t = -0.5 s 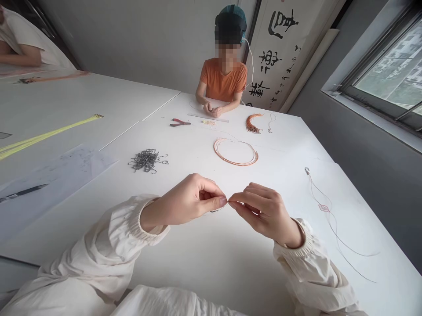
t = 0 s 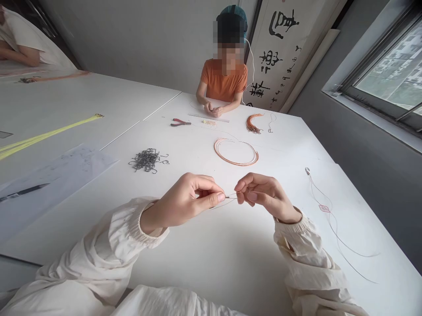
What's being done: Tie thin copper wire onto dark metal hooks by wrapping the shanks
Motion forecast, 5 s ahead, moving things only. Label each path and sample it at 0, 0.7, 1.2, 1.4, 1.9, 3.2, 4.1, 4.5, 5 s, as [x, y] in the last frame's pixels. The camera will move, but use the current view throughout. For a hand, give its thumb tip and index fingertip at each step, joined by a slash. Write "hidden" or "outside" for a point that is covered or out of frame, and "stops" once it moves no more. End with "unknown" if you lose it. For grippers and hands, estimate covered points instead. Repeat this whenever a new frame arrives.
dark metal fishing hook: [224, 197] [223, 189] [226, 194] [221, 185] [223, 186] [215, 195] [217, 186] [223, 190] [218, 185]
thin copper wire strand: [229, 200] [227, 190] [237, 209] [221, 215] [227, 194] [226, 207] [228, 178] [240, 214] [225, 210]
left hand: [225, 197]/[221, 208] [223, 190]/[225, 199] [226, 196]/[231, 202] [222, 189]/[226, 194] [223, 189]/[226, 194] [219, 186]/[224, 195] [219, 184]/[223, 191] [224, 192]/[225, 203] [218, 186]/[222, 191]
right hand: [245, 198]/[237, 193] [235, 199]/[229, 202] [233, 187]/[233, 189] [227, 187]/[229, 189] [234, 186]/[229, 191] [228, 186]/[226, 187] [228, 192]/[224, 193] [231, 187]/[230, 190] [225, 190]/[225, 194]

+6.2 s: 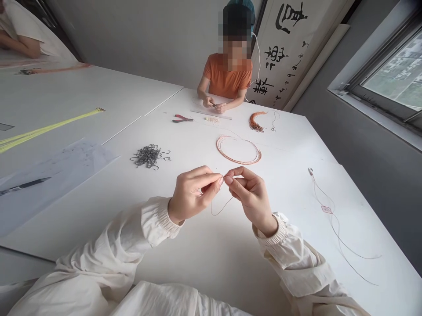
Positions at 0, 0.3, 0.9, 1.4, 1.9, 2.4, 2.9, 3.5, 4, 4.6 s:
dark metal fishing hook: [221, 181] [218, 191] [219, 187] [224, 187] [220, 190] [224, 192] [219, 185] [223, 193] [219, 183] [221, 189]
thin copper wire strand: [222, 209] [226, 222] [217, 214] [235, 200] [226, 212] [234, 196] [225, 205] [237, 203] [228, 175] [228, 200]
left hand: [221, 182]/[225, 187] [221, 179]/[225, 193] [223, 183]/[225, 190] [225, 188]/[225, 198] [222, 187]/[227, 194] [225, 189]/[227, 199] [219, 183]/[224, 188] [225, 189]/[228, 197] [220, 181]/[222, 187] [223, 186]/[227, 189]
right hand: [229, 178]/[229, 182] [230, 182]/[230, 185] [227, 186]/[229, 188] [236, 186]/[232, 191] [229, 185]/[230, 187] [233, 183]/[231, 188] [227, 187]/[228, 190] [228, 182]/[228, 183] [230, 187]/[225, 192] [227, 181]/[228, 182]

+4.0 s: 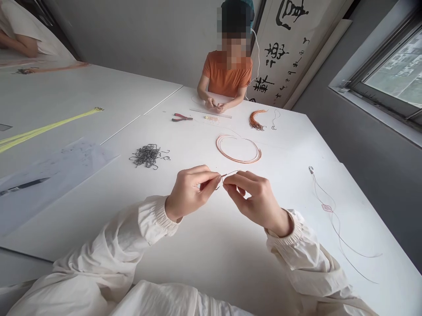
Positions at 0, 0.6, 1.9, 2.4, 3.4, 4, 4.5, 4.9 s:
dark metal fishing hook: [219, 183] [221, 189] [218, 193] [219, 189] [211, 187] [208, 183] [208, 168] [209, 169]
thin copper wire strand: [228, 175] [228, 199] [215, 209] [226, 185] [268, 158] [285, 161] [245, 181] [214, 194]
left hand: [220, 181]/[223, 186] [223, 185]/[227, 188] [228, 181]/[217, 199] [228, 179]/[223, 196] [219, 175]/[216, 191] [216, 175]/[213, 188] [214, 159]/[214, 173] [213, 156]/[214, 171]
right hand: [230, 186]/[225, 192] [228, 181]/[229, 182] [233, 179]/[230, 179] [239, 172]/[237, 178] [341, 139]/[339, 144] [376, 151]/[384, 149] [276, 160]/[277, 161] [216, 180]/[219, 182]

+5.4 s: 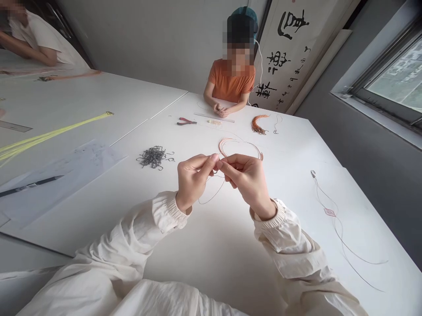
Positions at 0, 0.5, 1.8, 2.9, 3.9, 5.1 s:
dark metal fishing hook: [216, 168] [215, 169] [213, 158] [217, 159] [216, 158] [218, 168]
thin copper wire strand: [214, 196] [215, 187] [214, 155] [219, 159] [214, 145] [218, 178]
left hand: [218, 158]/[218, 172] [218, 158]/[217, 175] [214, 147]/[219, 158] [216, 148]/[220, 161] [213, 145]/[219, 158] [221, 155]/[219, 173]
right hand: [217, 161]/[220, 169] [217, 164]/[220, 171] [214, 159]/[213, 160] [221, 165]/[220, 171] [220, 165]/[221, 161] [225, 175]/[221, 177]

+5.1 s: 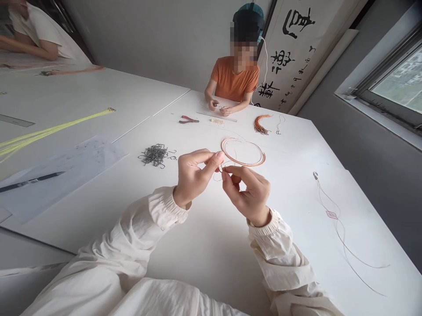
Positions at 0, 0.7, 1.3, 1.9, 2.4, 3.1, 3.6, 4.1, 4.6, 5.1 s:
dark metal fishing hook: [220, 169] [221, 174] [223, 182] [224, 190] [222, 199] [220, 198] [222, 204] [214, 209] [217, 211] [219, 209]
thin copper wire strand: [220, 178] [227, 182] [236, 169] [218, 208] [229, 198] [239, 193] [244, 182] [240, 189] [232, 211] [234, 212]
left hand: [224, 155]/[221, 173] [227, 160]/[221, 178] [230, 168]/[223, 185] [233, 177]/[220, 192] [232, 184]/[221, 201] [230, 185]/[221, 200] [232, 191]/[222, 206] [228, 195]/[218, 210] [232, 201]/[222, 212] [228, 188]/[227, 210]
right hand: [227, 175]/[223, 177] [230, 181]/[231, 181] [238, 183]/[238, 183] [228, 195]/[235, 194] [231, 190]/[235, 172] [250, 179]/[248, 193] [272, 164]/[272, 180] [264, 179]/[265, 181] [233, 195]/[232, 201] [236, 196]/[235, 205]

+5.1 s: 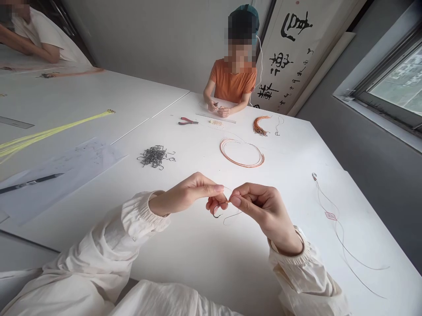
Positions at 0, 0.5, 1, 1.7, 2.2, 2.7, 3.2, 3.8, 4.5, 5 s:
dark metal fishing hook: [216, 212] [214, 217] [217, 205] [218, 210] [228, 199] [228, 199] [224, 197] [228, 194] stops
thin copper wire strand: [231, 214] [230, 210] [230, 202] [231, 204] [232, 199] [232, 199] [229, 197] [230, 208] [235, 209] [235, 212]
left hand: [226, 190]/[224, 212] [225, 205]/[217, 213] [227, 202]/[228, 206] [223, 204]/[224, 214] [224, 201]/[233, 201] [222, 200]/[230, 202] [222, 193]/[227, 197] [226, 195]/[231, 197] [225, 197]/[234, 195] [221, 198]/[232, 194]
right hand: [234, 198]/[233, 207] [233, 205]/[233, 209] [235, 200]/[234, 202] [238, 203]/[241, 212] [239, 200]/[241, 208] [237, 203]/[236, 207] [234, 205]/[233, 210] [235, 199]/[234, 204] stops

